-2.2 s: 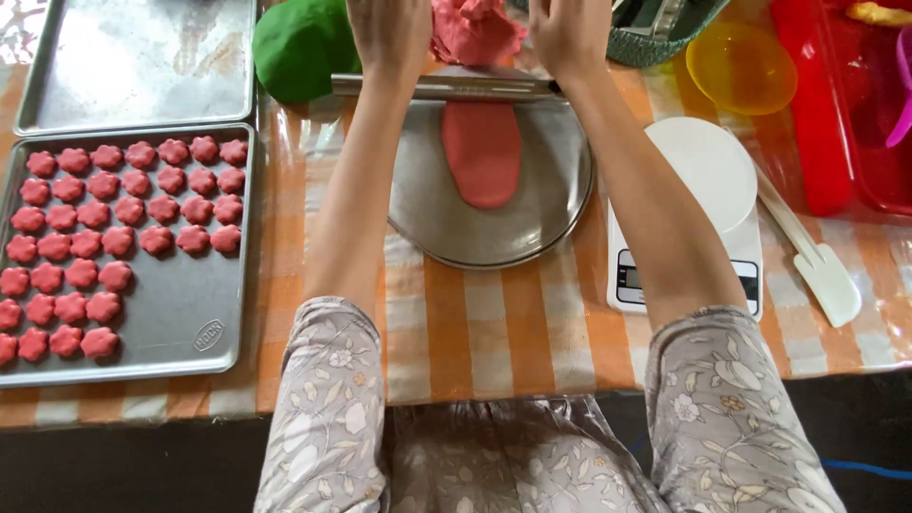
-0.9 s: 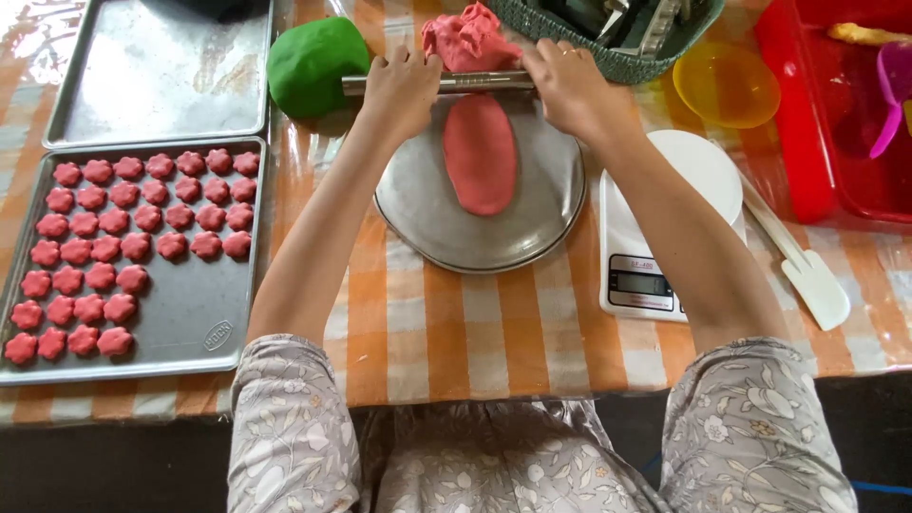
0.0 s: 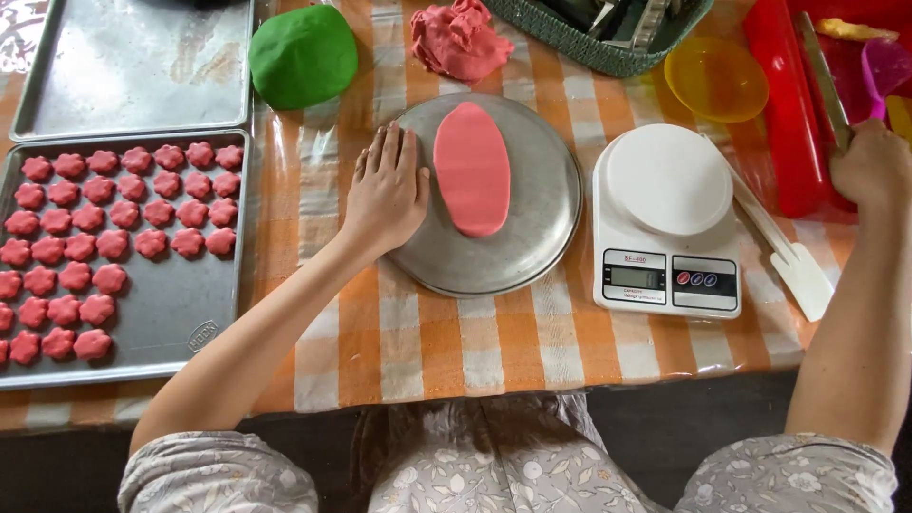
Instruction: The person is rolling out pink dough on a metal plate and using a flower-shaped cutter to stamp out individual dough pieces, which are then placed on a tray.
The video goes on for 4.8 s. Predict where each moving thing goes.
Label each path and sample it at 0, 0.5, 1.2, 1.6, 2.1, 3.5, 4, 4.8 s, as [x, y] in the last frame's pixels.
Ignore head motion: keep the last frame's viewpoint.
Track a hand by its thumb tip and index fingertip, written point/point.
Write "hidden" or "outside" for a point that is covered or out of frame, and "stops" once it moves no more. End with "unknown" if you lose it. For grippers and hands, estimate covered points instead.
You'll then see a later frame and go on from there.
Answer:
metal dough cutter with black handle: [648, 21] [647, 14] [588, 56] [539, 91] [476, 149] [474, 161] [477, 166] [476, 169]
left hand: [423, 170]/[409, 131] [421, 173]/[406, 134] [425, 169]/[408, 128] [476, 79]/outside [455, 100]/[482, 97] [458, 131]/[476, 84] [468, 190]/[453, 117] [468, 196]/[455, 138]
right hand: [837, 141]/[841, 149] [651, 1]/outside unknown

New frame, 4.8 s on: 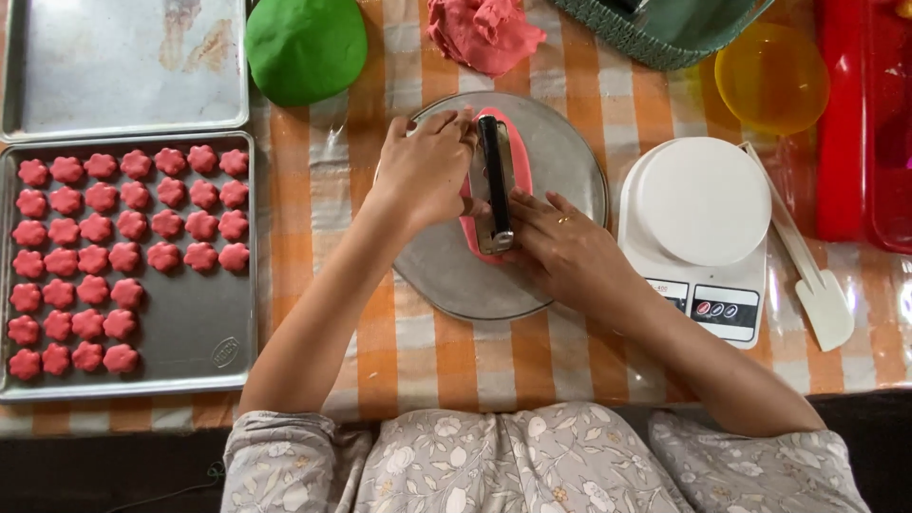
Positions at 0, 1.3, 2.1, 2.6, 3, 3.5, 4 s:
rolled pink dough sheet: [499, 184] [499, 184] [499, 184] [499, 184] [499, 184] [499, 184] [546, 226]
left hand: [483, 210]/[470, 141] [480, 174]/[437, 146] [547, 115]/[570, 106] [521, 134]/[555, 117] [521, 145]/[556, 118] [518, 145]/[554, 120] [510, 142]/[551, 120]
right hand: [497, 255]/[504, 227] [498, 176]/[537, 131] [660, 50]/[657, 53] [565, 146]/[554, 136] [548, 156]/[554, 156] [539, 150]/[524, 132] [557, 197]/[588, 197]

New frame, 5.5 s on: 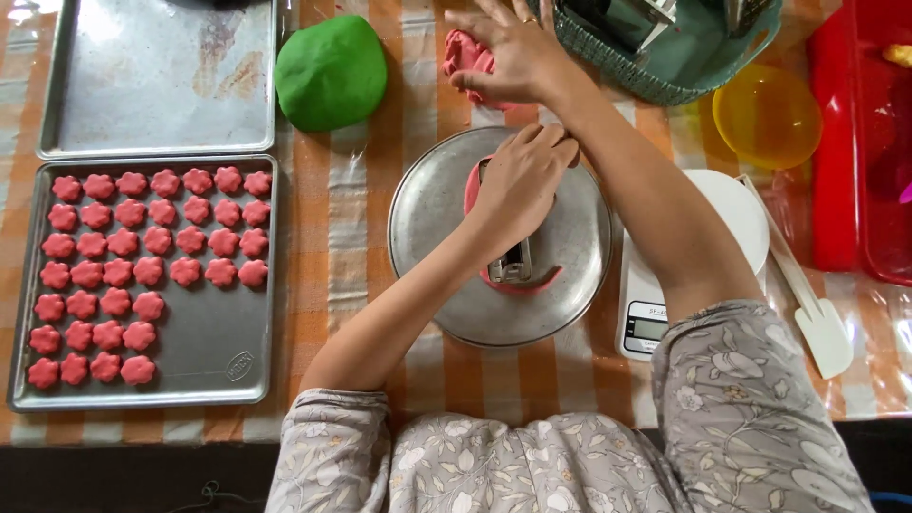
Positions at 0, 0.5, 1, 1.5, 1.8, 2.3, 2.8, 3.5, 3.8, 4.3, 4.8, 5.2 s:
rolled pink dough sheet: [487, 254] [487, 254] [487, 254] [495, 272] [477, 227] [461, 226] [407, 264] [513, 309] hidden hidden hidden hidden
lump of pink dough: [477, 66] [503, 59] [506, 75] [506, 75] [506, 75] [506, 75] [506, 75] [506, 75] [506, 75] [518, 72] [497, 61] [521, 63]
left hand: [531, 164]/[555, 169] [531, 160]/[554, 164] [529, 153]/[564, 102] [535, 126]/[565, 105] [462, 146]/[487, 107] [443, 251]/[436, 250] [423, 229]/[434, 242] [524, 330]/[523, 321] [542, 23]/[529, 31] [551, 44]/[535, 7] [447, 117]/[453, 127] [546, 59]/outside
right hand: [448, 66]/[452, 2] [490, 35]/[495, 7] [546, 221]/[537, 169] [489, 125]/[450, 97] [551, 203]/[507, 181] [523, 250]/[500, 201] [521, 247]/[500, 202] [531, 242]/[502, 201] [528, 247]/[506, 206] stops

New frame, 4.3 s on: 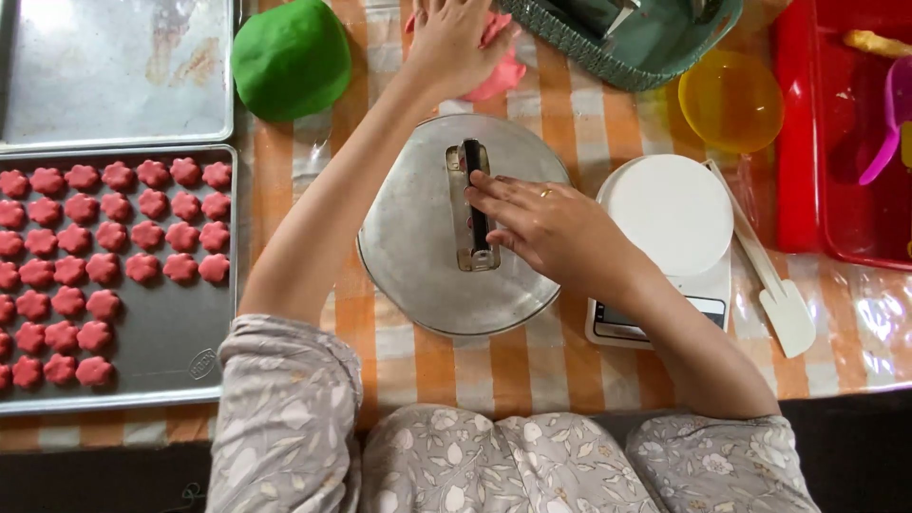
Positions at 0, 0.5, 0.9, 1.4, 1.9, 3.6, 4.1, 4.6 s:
lump of pink dough: [482, 57] [465, 48] [489, 49] [464, 34] [454, 15] [445, 22] [440, 60] [440, 60]
left hand: [516, 29]/outside [417, 106]/[423, 117] [512, 45]/outside [486, 11]/outside [497, 71]/outside [523, 38]/[481, 17] [418, 120]/[444, 106] [443, 168]/[454, 131]
right hand: [493, 236]/[469, 194] [493, 236]/[469, 195] [495, 236]/[472, 196] [494, 234]/[472, 195] [496, 235]/[472, 196] [498, 236]/[474, 198] [504, 202]/[489, 165] [469, 176]/[461, 142]

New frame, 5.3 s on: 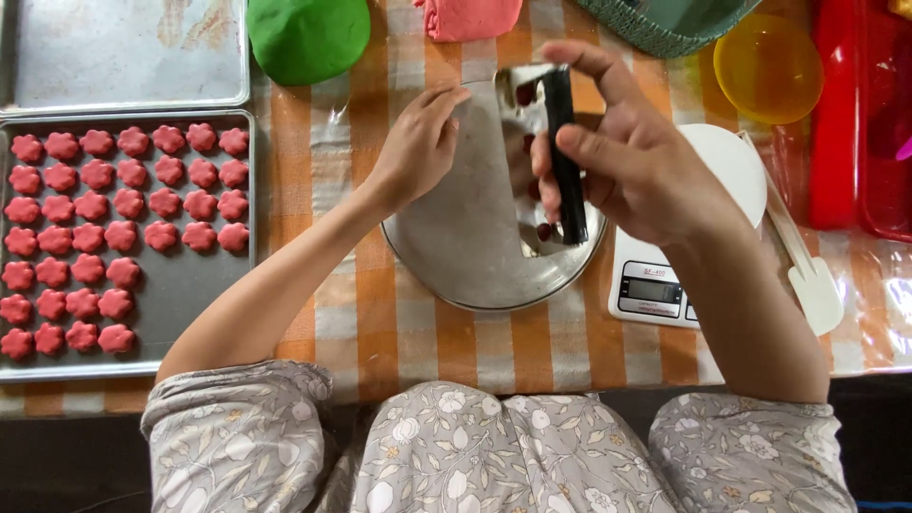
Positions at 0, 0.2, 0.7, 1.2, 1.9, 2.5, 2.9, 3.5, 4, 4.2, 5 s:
metal dough cutter with black handle: [549, 158] [548, 169] [534, 185] [506, 174] [527, 170] [531, 176] [520, 160] [516, 154] [530, 155] [533, 155] [513, 144]
left hand: [449, 119]/[468, 89] [458, 92]/[485, 59] [513, 216]/[520, 153] [457, 165]/[465, 152] [481, 180]/[489, 162] [495, 186]/[501, 167] [479, 174]/[486, 156] [465, 172]/[472, 155] [484, 173]/[490, 151] [489, 176]/[496, 153] [460, 162]/[467, 142]
right hand: [562, 136]/[555, 52] [546, 200]/[532, 111] [539, 199]/[524, 166] [555, 245]/[518, 208] [529, 217]/[525, 200] [521, 213]/[542, 218] [502, 202]/[527, 206] [549, 190]/[563, 198] [557, 184]/[575, 200] [554, 185]/[576, 199] [593, 164]/[573, 141]

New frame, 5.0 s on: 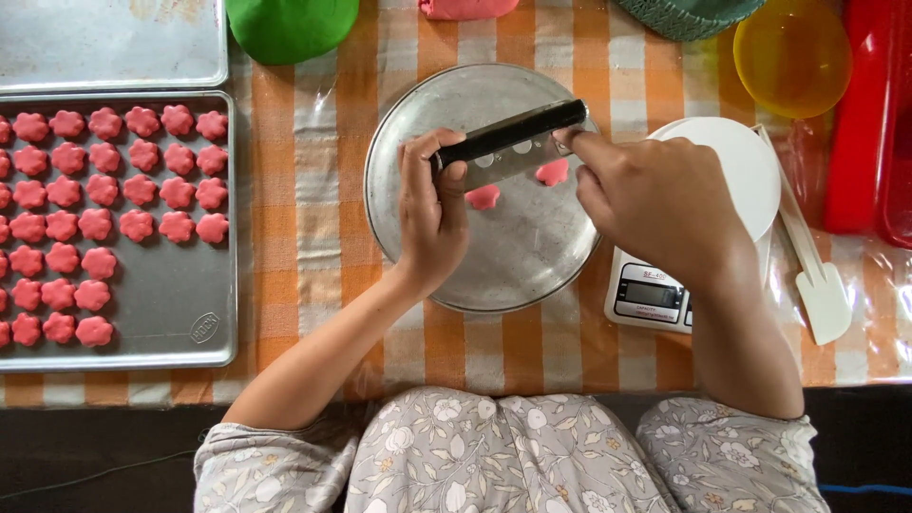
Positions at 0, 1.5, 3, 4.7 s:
metal dough cutter with black handle: [510, 144] [480, 122] [479, 118] hidden
left hand: [451, 164]/[460, 142] [429, 144]/[437, 123] [457, 155]/[433, 143] [424, 137]/[439, 106]
right hand: [596, 168]/[576, 140] [560, 122]/[544, 100] [501, 133]/[497, 113] [651, 45]/[633, 10]

